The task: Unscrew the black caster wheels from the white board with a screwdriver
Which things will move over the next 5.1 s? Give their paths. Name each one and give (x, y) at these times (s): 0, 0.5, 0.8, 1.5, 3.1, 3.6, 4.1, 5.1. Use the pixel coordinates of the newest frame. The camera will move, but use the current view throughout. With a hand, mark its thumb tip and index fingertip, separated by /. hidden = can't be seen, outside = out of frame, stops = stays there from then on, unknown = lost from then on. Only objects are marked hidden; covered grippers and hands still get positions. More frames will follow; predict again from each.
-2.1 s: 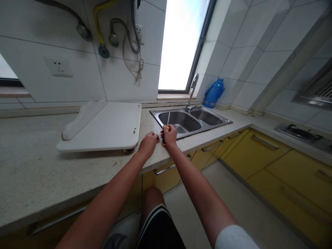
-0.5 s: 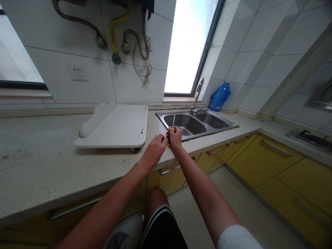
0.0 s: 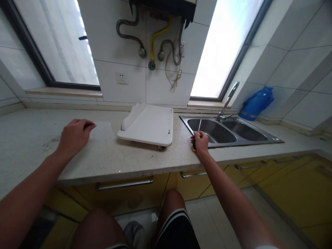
white board: (149, 125) (149, 125) (149, 125) (149, 125) (149, 125) (149, 125) (149, 125) (140, 127)
black caster wheel: hidden hidden hidden hidden outside outside (3, 162) (3, 162)
small dark screws: (93, 126) (36, 151) stops
left hand: (94, 124)/(94, 126) (39, 148)/(36, 152) (25, 149)/(26, 152) (84, 133)/(86, 130) outside unknown
right hand: (193, 130)/(193, 132) (193, 131)/(193, 134) (193, 131)/(193, 134) (190, 131)/(190, 133) (190, 131)/(190, 135) (190, 132)/(190, 135) (189, 132)/(189, 134) (187, 133)/(188, 134)

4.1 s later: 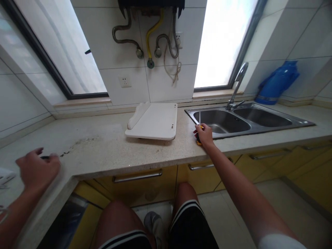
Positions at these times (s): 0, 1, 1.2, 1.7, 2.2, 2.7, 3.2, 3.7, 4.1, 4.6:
yellow and black screwdriver: (200, 133) (199, 133) (198, 133) (199, 133) (200, 133) (200, 132) (203, 131) (203, 132) (209, 127) (151, 166)
white board: (155, 121) (144, 124) (139, 125) (136, 123) (150, 125) (155, 127) (157, 133) (149, 135) (150, 134) (149, 136)
left hand: (59, 148)/(52, 143) (133, 143)/(140, 133) (111, 147)/(119, 134) (104, 141)/(111, 133) (162, 141)/(168, 134) (165, 145)/(171, 137) (140, 157)/(158, 149) (111, 156)/(122, 145) (106, 152)/(118, 143) (111, 161)/(124, 149)
right hand: (194, 124)/(195, 126) (192, 126)/(194, 127) (193, 125)/(194, 126) (193, 125)/(195, 126) (195, 124)/(196, 125) (195, 123)/(196, 125) (200, 122)/(200, 123) (201, 121)/(201, 122) (202, 124)/(203, 123) (142, 164)/(140, 149)

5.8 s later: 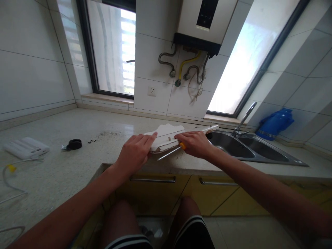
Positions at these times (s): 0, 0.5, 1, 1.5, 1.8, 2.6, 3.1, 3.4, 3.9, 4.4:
yellow and black screwdriver: (183, 146) (192, 89) (208, 114) (223, 138) (212, 161) (205, 173) (205, 171) (201, 166) (164, 122) (152, 121)
white board: (174, 136) (174, 107) (178, 111) (180, 130) (175, 143) (168, 141) (168, 140) (165, 139) stops
black caster wheel: hidden (206, 137) (186, 168) (153, 146) (151, 151) (140, 146) (140, 147) (143, 147) (141, 145) (140, 146)
left hand: (147, 148)/(156, 135) (158, 149)/(162, 145) (166, 160)/(172, 166) (147, 142)/(146, 140) (147, 146)/(146, 144) (143, 137)/(140, 138) (137, 135)/(139, 134) (147, 151)/(145, 143) (144, 148)/(143, 141) (144, 147)/(140, 142)
right hand: (184, 143)/(176, 140) (180, 97)/(186, 95) unknown

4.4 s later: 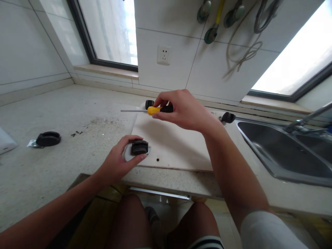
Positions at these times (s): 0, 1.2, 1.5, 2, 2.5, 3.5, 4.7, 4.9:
right hand: (154, 114)/(157, 110) (145, 106)/(151, 97) (148, 104)/(153, 95) (151, 103)/(154, 94) (149, 105)/(151, 99) (151, 106)/(139, 88) (158, 109)/(140, 81) (156, 109)/(152, 97)

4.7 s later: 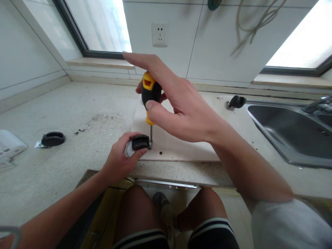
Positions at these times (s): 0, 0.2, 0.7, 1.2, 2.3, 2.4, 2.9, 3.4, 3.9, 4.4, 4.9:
yellow and black screwdriver: (150, 99) (159, 97) (151, 107) (151, 115) (152, 116) (151, 112) (154, 117) (150, 119) (148, 123) (151, 118) (150, 120)
right hand: (151, 99)/(124, 65) (148, 99)/(142, 85) (147, 106)/(139, 100) (142, 121)/(125, 105) (138, 120)/(144, 107) (140, 114)/(142, 104) (141, 113)/(141, 110) (139, 114)/(131, 102) (133, 113)/(139, 109) (135, 112)/(137, 102) (138, 115)/(125, 100)

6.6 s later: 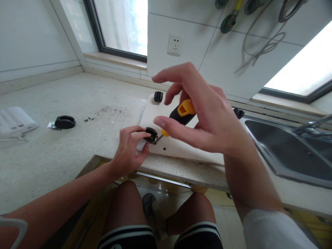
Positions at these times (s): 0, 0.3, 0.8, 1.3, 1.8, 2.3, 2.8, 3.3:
yellow and black screwdriver: (178, 117) (177, 119) (174, 115) (170, 110) (170, 112) (173, 109) (179, 103) (221, 82)
left hand: (146, 143)/(149, 136) (144, 144)/(151, 142) (153, 146)/(151, 149) (152, 146)/(151, 150) (152, 146)/(152, 149) (153, 146)/(152, 149) (153, 146)/(152, 149) (141, 133)/(148, 134)
right hand: (169, 118)/(150, 92) (176, 125)/(144, 83) (159, 123)/(161, 88) (167, 107)/(153, 91) (168, 116)/(159, 101) (177, 116)/(160, 89) (183, 111)/(172, 82) (225, 82)/(238, 27)

